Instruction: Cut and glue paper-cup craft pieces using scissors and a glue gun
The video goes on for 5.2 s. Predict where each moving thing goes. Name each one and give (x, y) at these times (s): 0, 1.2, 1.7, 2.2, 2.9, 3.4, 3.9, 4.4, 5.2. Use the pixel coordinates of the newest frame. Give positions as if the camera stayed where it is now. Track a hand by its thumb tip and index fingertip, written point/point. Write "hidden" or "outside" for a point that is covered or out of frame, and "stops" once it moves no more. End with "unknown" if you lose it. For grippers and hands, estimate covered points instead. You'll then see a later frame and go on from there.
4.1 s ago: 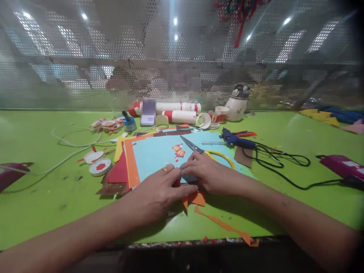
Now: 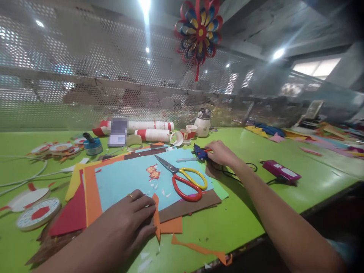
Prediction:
blue hot glue gun: (201, 153) (198, 149) (202, 142) (204, 151) (191, 157) (200, 153) (162, 154) stops
black marker with blue-coated tip: (89, 139) (89, 139) (89, 139) (89, 139) (89, 139) (89, 139) (89, 139) (95, 129) (102, 124)
right hand: (203, 151)/(203, 146) (201, 151)/(200, 156) (203, 146)/(205, 144) (206, 153)/(206, 149) (191, 155)/(188, 154) (194, 142)/(194, 142) (94, 137)/(96, 133) (88, 128)/(92, 125) (94, 119)/(98, 118)

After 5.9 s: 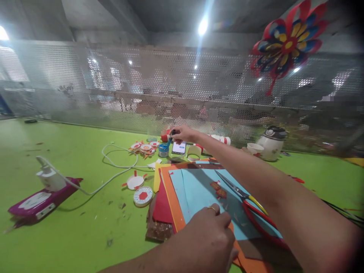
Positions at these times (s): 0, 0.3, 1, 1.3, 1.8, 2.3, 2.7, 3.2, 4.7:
black marker with blue-coated tip: (171, 137) (174, 136) (175, 134) (177, 137) (181, 137) (242, 162) (261, 167) (271, 195) (266, 197)
left hand: (236, 251)/(226, 252) (237, 253)/(225, 253) (236, 252)/(224, 253) (237, 252)/(225, 250) (239, 253)/(228, 252) (243, 252)/(230, 259) (250, 261)/(235, 258) (248, 269)/(239, 250) (242, 262)/(234, 243)
right hand: (168, 137)/(167, 136) (172, 136)/(171, 135) (172, 135)/(171, 134) (174, 137)/(173, 135) (177, 135)/(177, 133) (253, 166)/(245, 158) (273, 166)/(272, 166) (269, 193)/(269, 193) (262, 196)/(264, 196)

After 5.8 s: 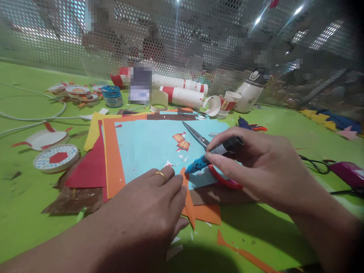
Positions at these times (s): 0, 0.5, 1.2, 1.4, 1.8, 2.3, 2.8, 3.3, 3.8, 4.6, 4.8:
black marker with blue-coated tip: (215, 154) (213, 154) (213, 157) (237, 144) (216, 156) (212, 156) (211, 156) (211, 156) (210, 157) (236, 148) (244, 145)
right hand: (208, 155)/(210, 157) (206, 156)/(208, 155) (208, 158)/(210, 161) (226, 145)/(231, 148) (213, 156)/(214, 159) (210, 157)/(210, 160) (205, 155)/(206, 158) stops

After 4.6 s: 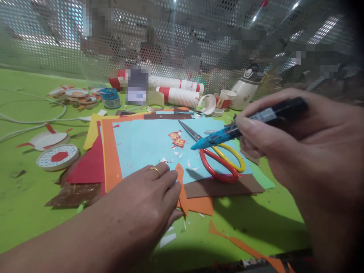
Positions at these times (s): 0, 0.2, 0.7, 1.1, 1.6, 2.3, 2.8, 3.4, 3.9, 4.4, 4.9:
black marker with blue-coated tip: (221, 141) (227, 138) (205, 151) (203, 151) (202, 150) (237, 132) (215, 143) (220, 139) (222, 133) (216, 99) (117, 63)
left hand: (185, 205)/(182, 189) (184, 204)/(182, 191) (183, 208)/(185, 194) (182, 207)/(178, 199) (183, 208)/(180, 194) (183, 208)/(181, 189) (184, 207)/(181, 189) (178, 202)/(177, 204) (177, 202)/(177, 207) (184, 209)/(176, 203) (183, 207)/(172, 202)

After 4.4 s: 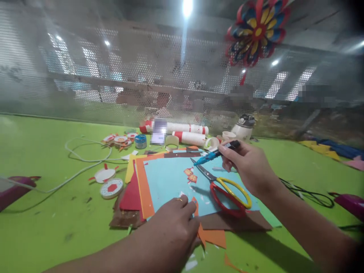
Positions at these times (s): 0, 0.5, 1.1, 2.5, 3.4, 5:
black marker with blue-coated tip: (217, 153) (153, 123) (145, 133) stops
small pointed orange paper cutout: (199, 224) (199, 224) (199, 224) (197, 212) (193, 207) outside
left hand: (202, 237)/(195, 232) (200, 238)/(191, 233) (199, 239)/(195, 232) (186, 201)/(175, 210) (184, 198)/(175, 209) (187, 201)/(177, 199)
right hand: (217, 146)/(221, 151) (148, 118)/(151, 118) (175, 140)/(178, 146) (210, 227)/(209, 232) (204, 218)/(205, 221) outside

